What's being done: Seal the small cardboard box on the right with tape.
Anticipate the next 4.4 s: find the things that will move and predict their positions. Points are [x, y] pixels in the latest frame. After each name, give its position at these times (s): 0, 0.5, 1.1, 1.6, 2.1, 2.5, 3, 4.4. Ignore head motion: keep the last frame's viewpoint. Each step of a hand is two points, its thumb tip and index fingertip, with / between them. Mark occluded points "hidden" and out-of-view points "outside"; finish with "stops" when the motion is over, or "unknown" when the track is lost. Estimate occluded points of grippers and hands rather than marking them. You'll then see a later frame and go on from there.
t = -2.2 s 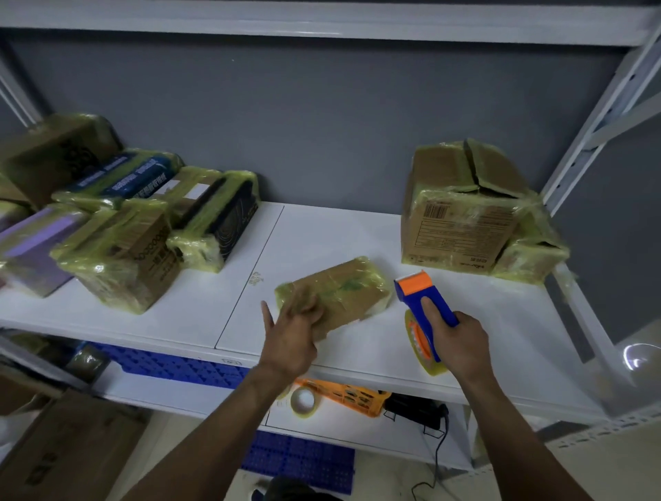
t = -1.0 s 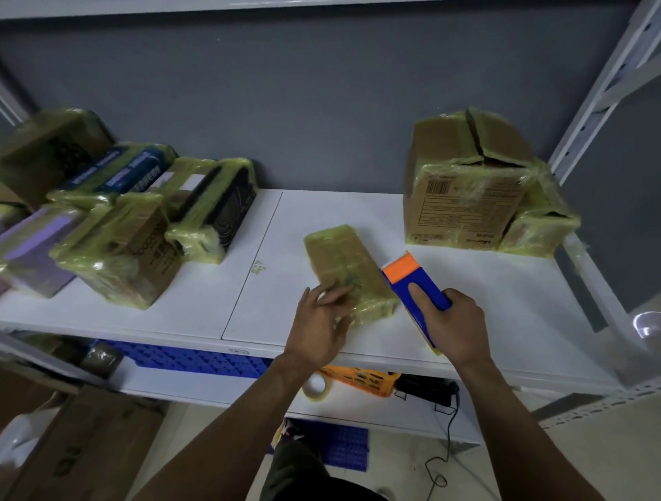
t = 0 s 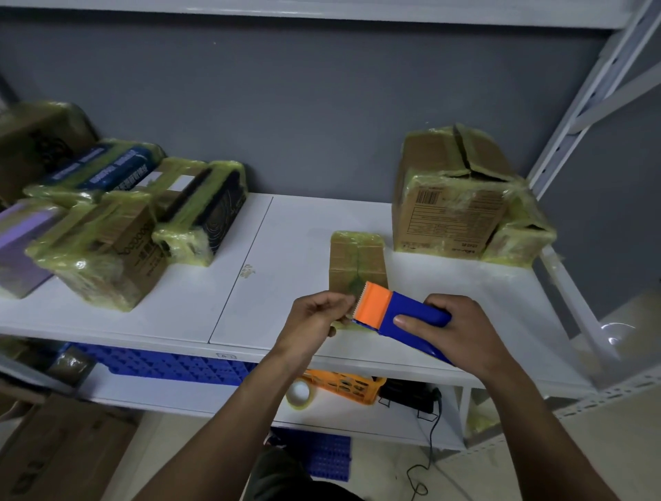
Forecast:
blue and orange tape dispenser: [403, 319] [398, 322] [390, 318] [372, 311] [374, 312] [378, 311] [384, 313] [402, 318]
left hand: [351, 298]/[358, 304] [347, 306]/[350, 302] [303, 303]/[307, 302] [314, 302]/[312, 305] [326, 309]/[321, 302] [333, 319]/[337, 295] [343, 320]/[340, 303] [339, 321]/[355, 305]
right hand: [398, 320]/[423, 329] [394, 323]/[414, 328] [381, 320]/[419, 329] [356, 315]/[396, 309] [357, 318]/[396, 310] [362, 318]/[400, 311] [370, 320]/[407, 315] [388, 323]/[422, 317]

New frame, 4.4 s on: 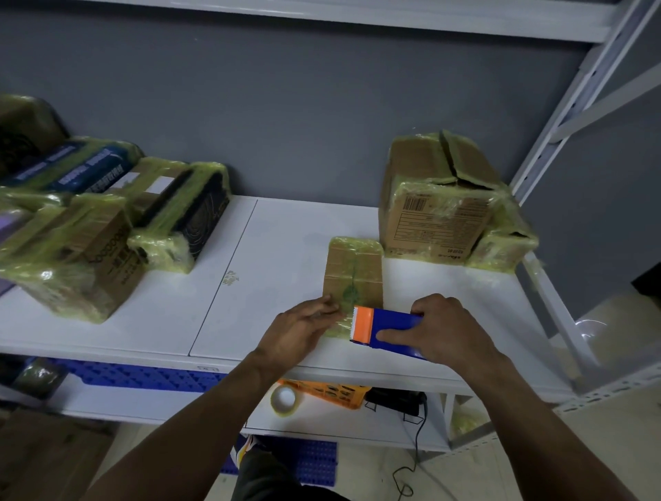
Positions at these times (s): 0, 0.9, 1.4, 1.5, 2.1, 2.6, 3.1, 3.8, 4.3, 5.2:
small brown cardboard box: [352, 283] [343, 281] [335, 282] [336, 282] [329, 280] [329, 280] [330, 284] [326, 282] [329, 280] [267, 238]
blue and orange tape dispenser: [389, 329] [403, 327] [386, 333] [386, 335] [399, 336] [400, 345] [393, 337] [377, 329] [379, 319] [359, 287]
left hand: [326, 331]/[342, 314] [345, 323]/[346, 312] [303, 322]/[330, 307] [294, 324]/[327, 308] [322, 314]/[337, 299] [317, 318]/[333, 303] [317, 327]/[333, 311] [320, 328]/[331, 313] [317, 319]/[327, 305] [285, 273]/[284, 266]
right hand: [376, 335]/[410, 327] [389, 332]/[423, 324] [370, 338]/[407, 334] [372, 340]/[409, 336] [384, 339]/[421, 335] [386, 350]/[422, 344] [377, 342]/[412, 334] [363, 331]/[393, 324] [368, 323]/[400, 323] [356, 269]/[375, 299]

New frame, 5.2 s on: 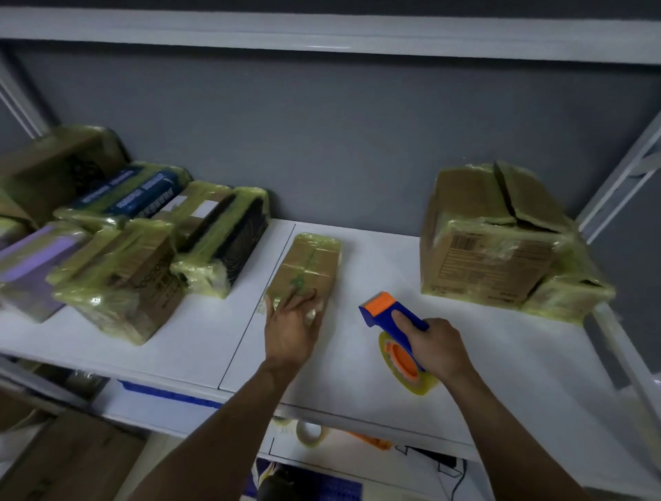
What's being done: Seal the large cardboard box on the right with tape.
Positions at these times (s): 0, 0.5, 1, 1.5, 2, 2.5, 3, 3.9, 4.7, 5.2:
small brown cardboard box: [304, 275] [279, 232] stops
blue and orange tape dispenser: [399, 333] [380, 309] [409, 321] [553, 297] [553, 270] [473, 250] [455, 227] [439, 242] stops
large cardboard box with barcode: [491, 238] [491, 238] [491, 238] [486, 233] [454, 264] [407, 325] stops
left hand: [319, 309]/[319, 301] [288, 261]/[289, 246] [353, 283]/[354, 255] [475, 232]/[471, 202] [410, 243]/[427, 237] [334, 250]/[351, 235] [365, 289]/[366, 252] [364, 219]/[373, 226] [374, 237]/[377, 232] [313, 246]/[314, 241]
right hand: [396, 312]/[416, 347] [378, 290]/[393, 321] [409, 304]/[421, 342] [562, 284]/[570, 336] [561, 257]/[567, 306] [470, 224]/[504, 276] [450, 183]/[492, 235] [429, 210]/[458, 243] [435, 214]/[462, 246] [420, 220]/[461, 239]

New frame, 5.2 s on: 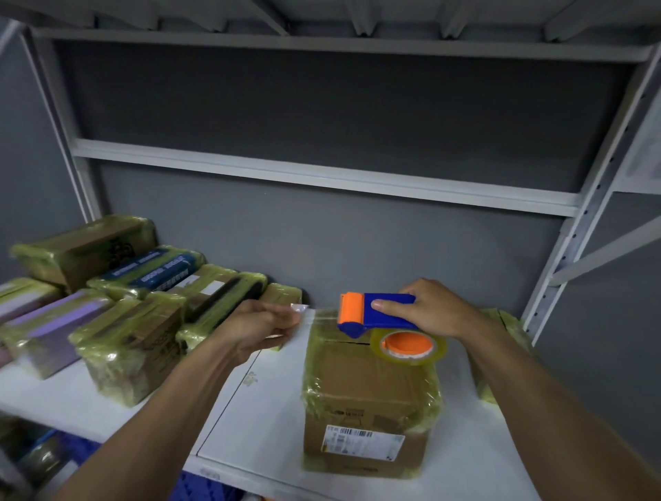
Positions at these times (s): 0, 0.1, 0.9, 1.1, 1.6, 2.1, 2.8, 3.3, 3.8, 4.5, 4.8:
blue and orange tape dispenser: [389, 322] [384, 326] [373, 325] [372, 330] [374, 332] [375, 331] [364, 322] [341, 317] [357, 322] [339, 321] [350, 320]
large cardboard box with barcode: [370, 395] [370, 395] [370, 395] [370, 395] [370, 395] [365, 391] [356, 390] [331, 386] [332, 384] [314, 381] [315, 380]
left hand: [298, 319]/[300, 316] [293, 323]/[295, 319] [277, 349]/[266, 349] [291, 361]/[281, 360] [310, 363]/[297, 366] [305, 351]/[307, 398] [307, 343]/[312, 314] [298, 339]/[300, 315] [295, 338]/[301, 310] stops
right hand: [371, 304]/[403, 321] [366, 307]/[399, 322] [344, 315]/[387, 315] [343, 318]/[386, 315] [349, 317]/[374, 313] [354, 288]/[382, 312] [362, 307]/[365, 291] [341, 297]/[343, 287] [347, 308]/[352, 294] [330, 300]/[335, 290] [344, 300]/[348, 287]

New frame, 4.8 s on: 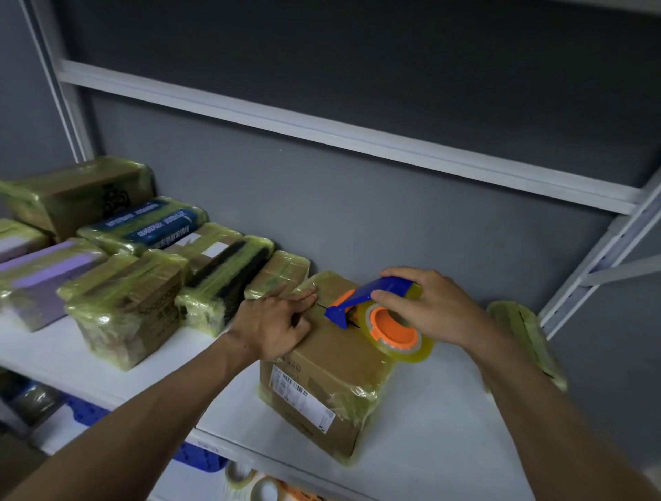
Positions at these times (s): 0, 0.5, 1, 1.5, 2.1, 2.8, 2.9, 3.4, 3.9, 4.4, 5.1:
blue and orange tape dispenser: [378, 312] [383, 319] [384, 317] [411, 329] [401, 333] [415, 350] [410, 347] [410, 349] [433, 370] [419, 380] [418, 382]
large cardboard box with barcode: [327, 367] [329, 369] [331, 370] [334, 368] [329, 363] [330, 355] [327, 350] [328, 350] [333, 342] [334, 340] [335, 334]
left hand: [309, 316]/[322, 289] [311, 316]/[325, 292] [324, 325]/[339, 300] [322, 323]/[337, 301] [347, 331]/[350, 302] [335, 316]/[346, 298] [334, 312]/[345, 293] [338, 325]/[355, 307] [336, 315]/[354, 301] [356, 330]/[371, 312] [353, 333]/[370, 307]
right hand: [376, 291]/[377, 273] [376, 297]/[379, 281] [383, 299]/[391, 278] [412, 311]/[416, 293] [404, 312]/[409, 293] [418, 331]/[425, 306] [414, 330]/[422, 305] [415, 333]/[424, 307] [441, 358]/[445, 331] [429, 389]/[430, 355] [411, 380]/[411, 351]

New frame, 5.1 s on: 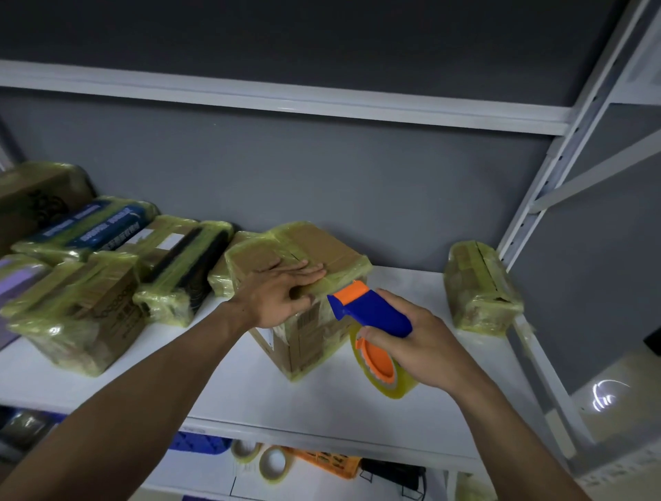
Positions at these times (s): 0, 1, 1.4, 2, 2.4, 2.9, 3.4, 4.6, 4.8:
blue and orange tape dispenser: [372, 327] [365, 351] [385, 372] [359, 358] [352, 346] [348, 340] [381, 362] [373, 370] [370, 373]
large cardboard box with barcode: [295, 300] [299, 297] [301, 295] [300, 294] [299, 291] [297, 294] [300, 299] [318, 294] [318, 294]
left hand: [310, 295]/[326, 268] [334, 299]/[324, 274] [333, 294]/[324, 274] [325, 306]/[321, 276] [319, 300]/[322, 274] [323, 297]/[323, 269] [317, 323]/[299, 280] [319, 334]/[326, 330] [322, 347]/[328, 345]
right hand: [364, 327]/[363, 300] [355, 355]/[356, 325] [376, 374]/[377, 340] [349, 350]/[350, 342] [339, 336]/[344, 336] [330, 342]/[349, 336] [366, 369]/[384, 379] [372, 378]/[385, 385] [370, 383]/[377, 383]

